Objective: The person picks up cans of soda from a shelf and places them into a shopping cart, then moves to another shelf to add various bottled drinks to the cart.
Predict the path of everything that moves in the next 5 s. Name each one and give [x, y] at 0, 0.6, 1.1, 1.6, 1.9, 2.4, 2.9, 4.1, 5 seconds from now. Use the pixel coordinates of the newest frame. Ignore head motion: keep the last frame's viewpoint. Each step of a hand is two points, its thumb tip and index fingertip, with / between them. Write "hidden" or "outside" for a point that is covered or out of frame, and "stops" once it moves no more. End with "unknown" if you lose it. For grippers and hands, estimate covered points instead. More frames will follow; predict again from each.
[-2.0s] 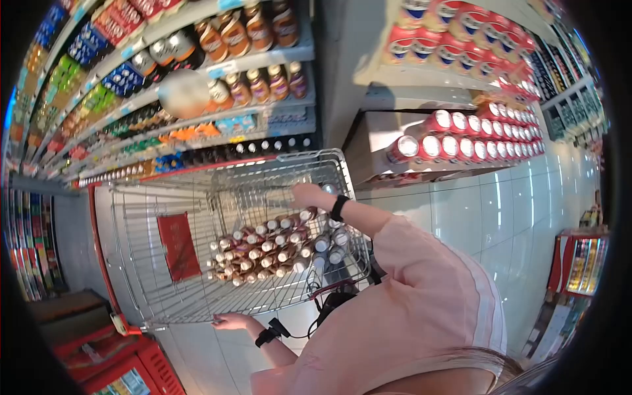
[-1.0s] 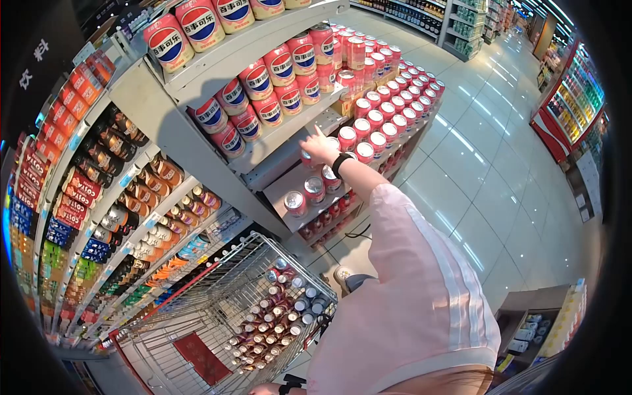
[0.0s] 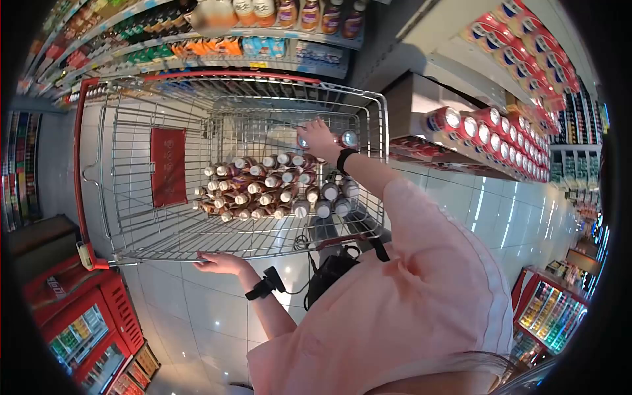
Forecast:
wire shopping cart with red handle: [237, 168] [237, 168] [237, 168] [237, 168] [237, 168] [237, 168] [237, 168] [237, 168] [234, 193]
pink Pepsi can: [488, 117] [488, 117] [488, 117] [480, 111] [470, 107] [471, 107] [455, 86] [300, 142] [295, 151]
left hand: [201, 256]/[194, 260] [200, 255]/[193, 259] [206, 251]/[190, 258] [204, 250]/[191, 256] [222, 255]/[205, 260] [223, 255]/[207, 262] [225, 253]/[205, 262] [232, 251]/[204, 263] [235, 254]/[205, 271]
right hand: [309, 147]/[300, 128] [311, 144]/[309, 137] [321, 150]/[320, 134] [499, 132]/[502, 121] [492, 127]/[502, 115] [485, 122]/[498, 108] [486, 125]/[504, 99] [292, 148]/[283, 134] [369, 226]/[370, 226]

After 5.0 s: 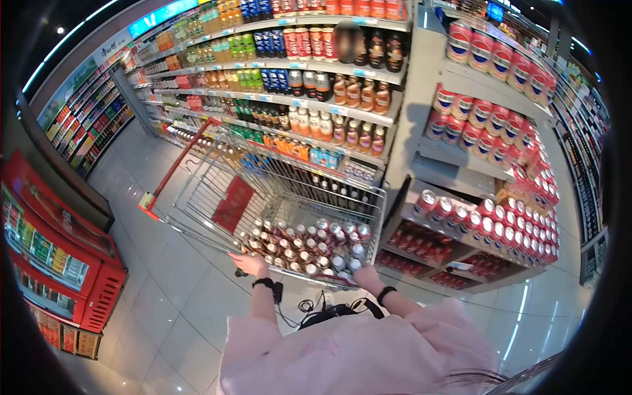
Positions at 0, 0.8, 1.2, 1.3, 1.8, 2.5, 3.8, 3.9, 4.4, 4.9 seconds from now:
wire shopping cart with red handle: [275, 212] [287, 226] [297, 235] [301, 239] [318, 246] [352, 261] [374, 275] [372, 272] [376, 271] [391, 277]
left hand: [254, 257]/[228, 253] [302, 292]/[300, 287] [307, 311]/[307, 310] [309, 315]/[309, 313] [330, 325]/[330, 322] [368, 335]/[366, 332] [418, 348]/[412, 346] [403, 342]/[394, 338] [402, 332]/[382, 340] [419, 335]/[400, 342]
right hand: [359, 280]/[360, 282] [357, 314]/[356, 315] [352, 338]/[353, 337] [355, 341]/[355, 339] [374, 349]/[374, 345] [419, 349]/[415, 346] [452, 349]/[452, 346] [451, 348]/[451, 345] [448, 352]/[448, 349] [458, 351]/[457, 349]

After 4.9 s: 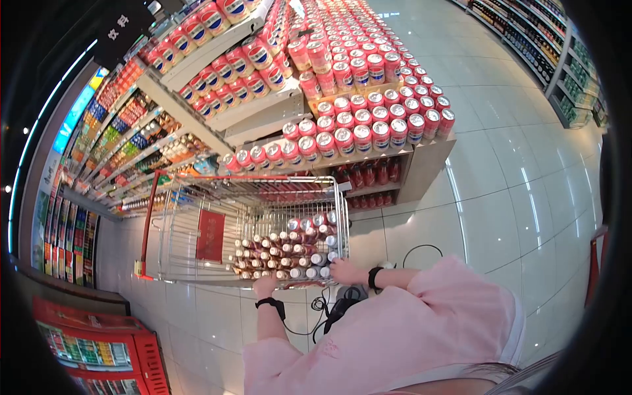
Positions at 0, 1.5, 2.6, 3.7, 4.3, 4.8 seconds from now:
wire shopping cart with red handle: [249, 230] [262, 227] [259, 229] [234, 230] [251, 224] [252, 223]
pink Pepsi can: [290, 131] [290, 131] [262, 130] [301, 222] [296, 221] [296, 221]
right hand: [336, 279]/[337, 276] [323, 164]/[322, 157] [270, 135]/[259, 117] [302, 222]/[296, 221] [272, 180]/[273, 177] [304, 136]/[301, 125]

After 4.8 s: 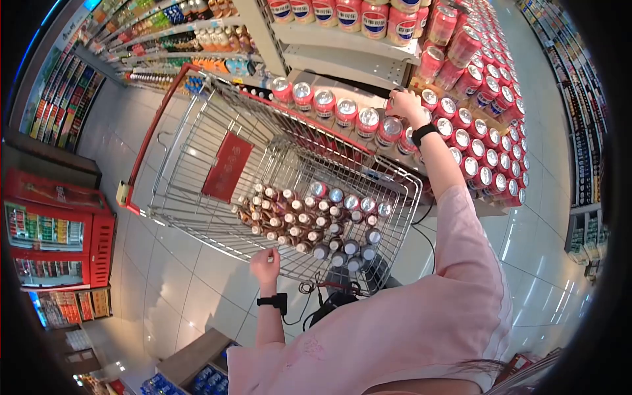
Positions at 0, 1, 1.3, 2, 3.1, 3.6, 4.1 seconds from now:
wire shopping cart with red handle: [276, 183] [254, 193] [258, 190] [265, 196] [259, 198] [257, 181] [275, 181]
pink Pepsi can: [397, 103] [285, 183] [292, 205] [319, 251] [291, 179] [301, 182] [304, 190]
right hand: [391, 114]/[394, 98] [296, 161]/[286, 166] [293, 188]/[268, 203] [337, 208]/[282, 223] [290, 188]/[289, 166] [303, 187]/[295, 177] [296, 182]/[297, 176]

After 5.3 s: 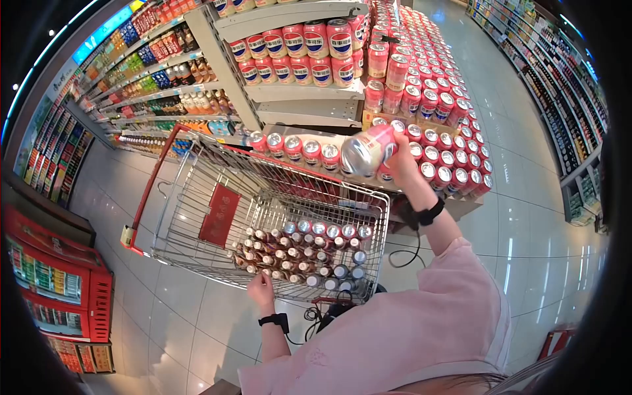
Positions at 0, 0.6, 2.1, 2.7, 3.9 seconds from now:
wire shopping cart with red handle: [262, 219] [255, 228] [246, 219] [262, 217] [271, 220]
pink Pepsi can: [369, 149] [311, 218] [278, 221] stops
pink Pepsi can: [414, 151] [414, 151] [414, 151] [414, 151] [379, 129]
right hand: [394, 130]/[379, 127] [313, 184]/[287, 197] [281, 225]/[272, 220] [338, 164]/[337, 154] [379, 137]/[382, 121]

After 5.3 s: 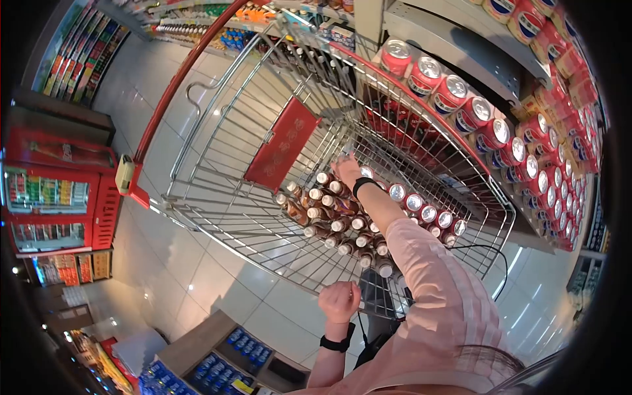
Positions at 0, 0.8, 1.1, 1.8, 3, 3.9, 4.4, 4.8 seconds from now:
wire shopping cart with red handle: [331, 178] [379, 195] [385, 194] [386, 197] [387, 200] [354, 211] [317, 196] [301, 178]
pink Pepsi can: [555, 180] [555, 180] [553, 172] [545, 168] [551, 167] [445, 175] [336, 154] [327, 158]
right hand: [340, 170]/[333, 163] [539, 167]/[541, 157] [557, 174]/[562, 167] [547, 175]/[551, 166] [555, 171]/[561, 162] [454, 193]/[453, 157] [333, 166]/[329, 146] [324, 166]/[324, 152]

